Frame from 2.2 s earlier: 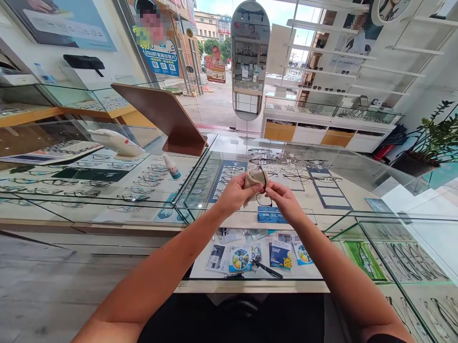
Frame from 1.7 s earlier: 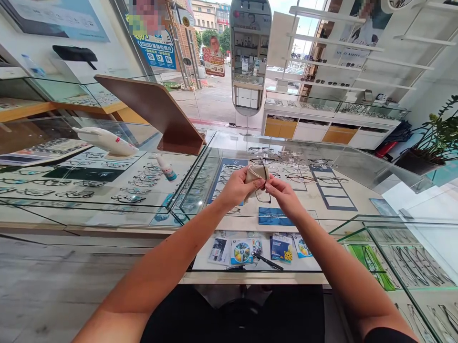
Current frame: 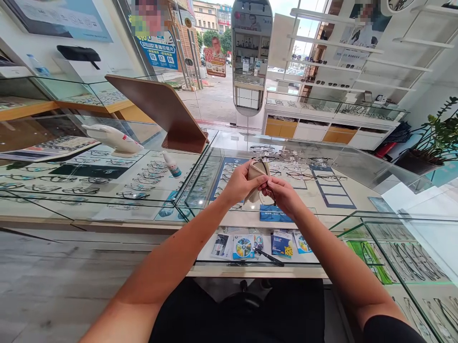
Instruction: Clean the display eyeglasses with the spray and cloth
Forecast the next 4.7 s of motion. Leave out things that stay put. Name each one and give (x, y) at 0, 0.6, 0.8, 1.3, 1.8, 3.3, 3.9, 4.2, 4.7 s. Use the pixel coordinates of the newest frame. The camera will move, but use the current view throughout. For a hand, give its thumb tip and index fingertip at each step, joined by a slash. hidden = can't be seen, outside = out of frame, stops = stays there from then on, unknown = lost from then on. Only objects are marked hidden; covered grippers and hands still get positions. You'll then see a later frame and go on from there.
dark-framed eyeglasses: (266, 181) (266, 182) (267, 180) (262, 186) (283, 172) (270, 172) (313, 109) (309, 113) (296, 112)
beige cleaning cloth: (255, 179) (257, 186) (259, 180) (256, 184) (238, 182) hidden (235, 189) stops
left hand: (274, 181)/(262, 174) (263, 165)/(258, 175) (267, 174)/(264, 169) (261, 163)/(257, 176) (235, 160)/(235, 158) (269, 183)/(251, 157) (298, 133)/(250, 71) (280, 137)/(252, 93) (279, 133)/(251, 89)
right hand: (267, 182)/(263, 186) (268, 181)/(265, 187) (269, 179)/(267, 185) (261, 187)/(257, 191) (285, 171)/(282, 176) (295, 184)/(289, 170) (334, 149)/(361, 101) (331, 142)/(358, 107) (318, 144)/(342, 115)

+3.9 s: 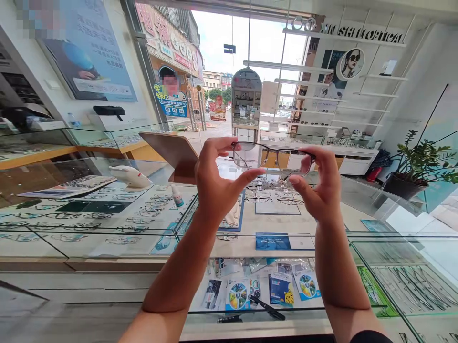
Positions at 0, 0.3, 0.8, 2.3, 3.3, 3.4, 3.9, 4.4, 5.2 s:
left hand: (265, 169)/(238, 140) (258, 171)/(240, 148) (257, 169)/(239, 147) (265, 174)/(246, 153) (252, 167)/(239, 145) stops

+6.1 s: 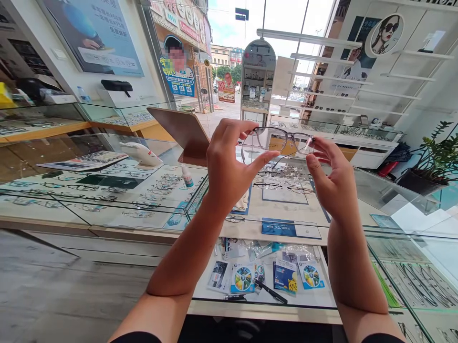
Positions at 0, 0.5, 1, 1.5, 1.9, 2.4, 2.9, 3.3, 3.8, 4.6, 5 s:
left hand: (280, 154)/(261, 129) (276, 152)/(261, 126) (269, 150)/(254, 124) (268, 151)/(253, 126) (274, 151)/(258, 125) (271, 148)/(254, 120) (272, 148)/(251, 116) (273, 148)/(246, 119) (279, 155)/(251, 123) (267, 161)/(239, 118) (265, 154)/(243, 118)
right hand: (307, 157)/(310, 136) (307, 156)/(311, 137) (309, 157)/(321, 136) (309, 156)/(318, 137) (308, 158)/(313, 138) (308, 155)/(319, 130) (304, 157)/(320, 127) (303, 156)/(317, 127) (317, 149)/(311, 131) (324, 151)/(320, 144) (326, 151)/(318, 141)

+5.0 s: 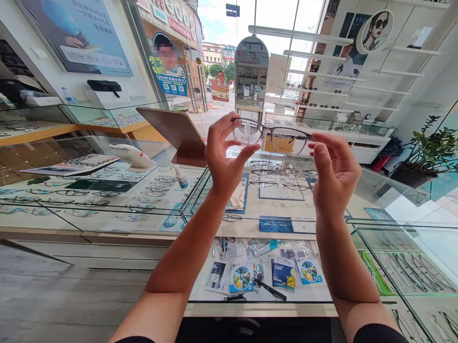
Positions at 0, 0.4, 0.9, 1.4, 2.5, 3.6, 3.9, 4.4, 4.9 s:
dark-framed eyeglasses: (271, 136) (270, 135) (269, 136) (272, 139) (287, 167) (323, 176) (319, 178) (319, 177) (322, 172)
left hand: (257, 151)/(233, 116) (268, 157)/(234, 119) (263, 151)/(233, 113) (264, 155)/(242, 118) (282, 173)/(280, 137) (241, 175)/(241, 176) stops
right hand: (317, 146)/(309, 137) (312, 144)/(300, 130) (309, 145)/(303, 135) (309, 146)/(302, 137) (288, 167)/(284, 170) (328, 167)/(326, 169) (328, 166)/(323, 169) (327, 166)/(323, 169) (334, 161)/(331, 162)

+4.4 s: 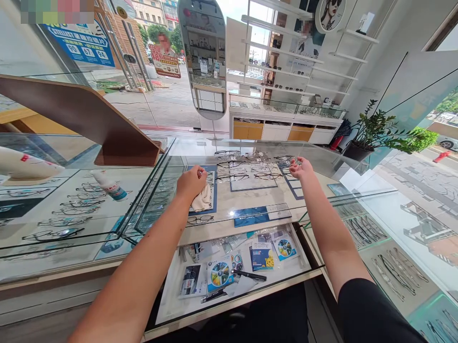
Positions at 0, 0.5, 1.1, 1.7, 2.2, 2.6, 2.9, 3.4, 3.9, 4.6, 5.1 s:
dark-framed eyeglasses: (289, 164) (291, 159) (285, 157) (278, 154) (244, 181) (240, 184) (237, 184) (237, 184) (243, 184) (248, 181) (248, 177)
left hand: (205, 173)/(204, 175) (205, 173)/(205, 176) (205, 174)/(205, 179) (206, 171)/(205, 177) (240, 183)/(241, 185) (243, 188)/(239, 187) (241, 187)/(235, 184) (237, 187)/(231, 183) (205, 174)/(209, 175) (242, 193)/(246, 190) (242, 191)/(239, 192)
right hand: (296, 152)/(292, 156) (301, 147)/(298, 148) unknown

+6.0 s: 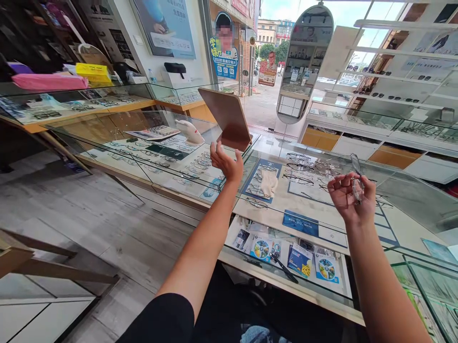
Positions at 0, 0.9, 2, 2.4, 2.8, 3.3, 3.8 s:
dark-framed eyeglasses: (356, 179) (334, 176) (302, 188) (306, 188) (311, 187) stops
small white spray bottle: hidden (252, 152) (286, 177) (286, 178) (294, 188) (280, 176) (237, 156)
left hand: (236, 152)/(221, 143) (261, 152)/(260, 156) (295, 169)/(290, 181) (294, 170)/(290, 181) (306, 186)/(295, 191) (291, 168)/(284, 178) (242, 159)/(239, 153)
right hand: (360, 175)/(358, 177) (341, 180)/(339, 184) (304, 186)/(304, 191) (309, 184)/(309, 190) (318, 180)/(317, 187) stops

